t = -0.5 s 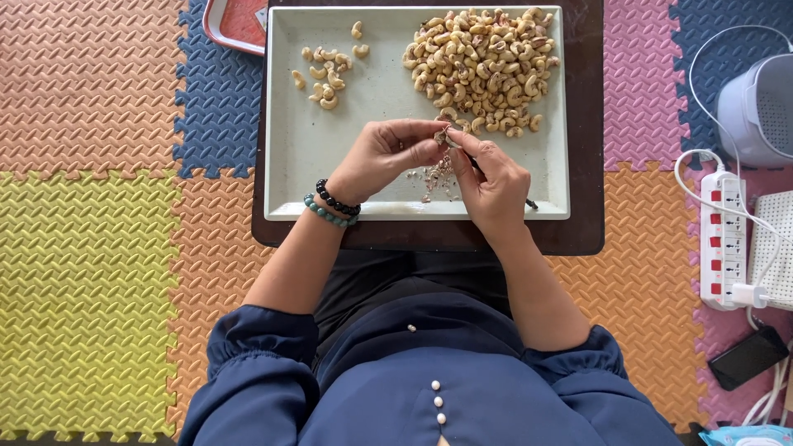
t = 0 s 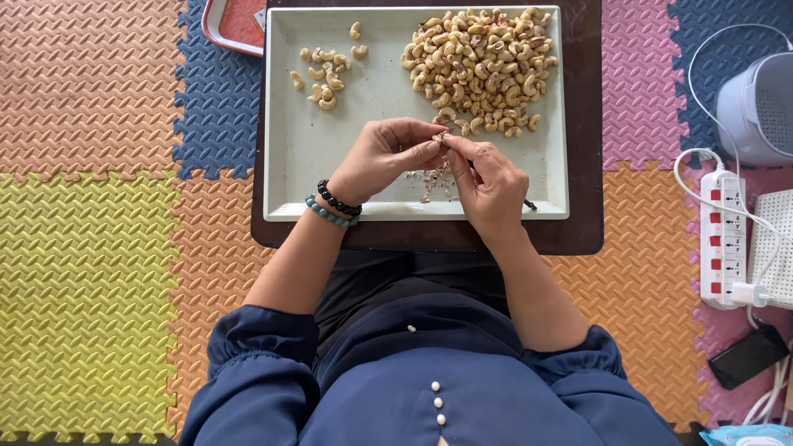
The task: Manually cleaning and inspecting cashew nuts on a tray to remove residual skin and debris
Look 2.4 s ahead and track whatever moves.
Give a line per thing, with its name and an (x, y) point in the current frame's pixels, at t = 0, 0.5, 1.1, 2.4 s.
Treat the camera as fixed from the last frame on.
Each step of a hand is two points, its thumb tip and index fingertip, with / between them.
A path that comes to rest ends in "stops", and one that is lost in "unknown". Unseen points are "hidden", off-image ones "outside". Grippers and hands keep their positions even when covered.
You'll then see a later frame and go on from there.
cashew nut: (440, 139) (438, 153) (428, 162) (434, 154)
small black-handled knife: (486, 171) (484, 178) (482, 190) (485, 187)
left hand: (437, 146)/(442, 130) (432, 162)/(436, 142) (418, 168)/(427, 150) (431, 162)/(433, 144)
right hand: (450, 149)/(444, 140) (447, 156)/(442, 145) (437, 172)/(433, 160) (445, 162)/(436, 149)

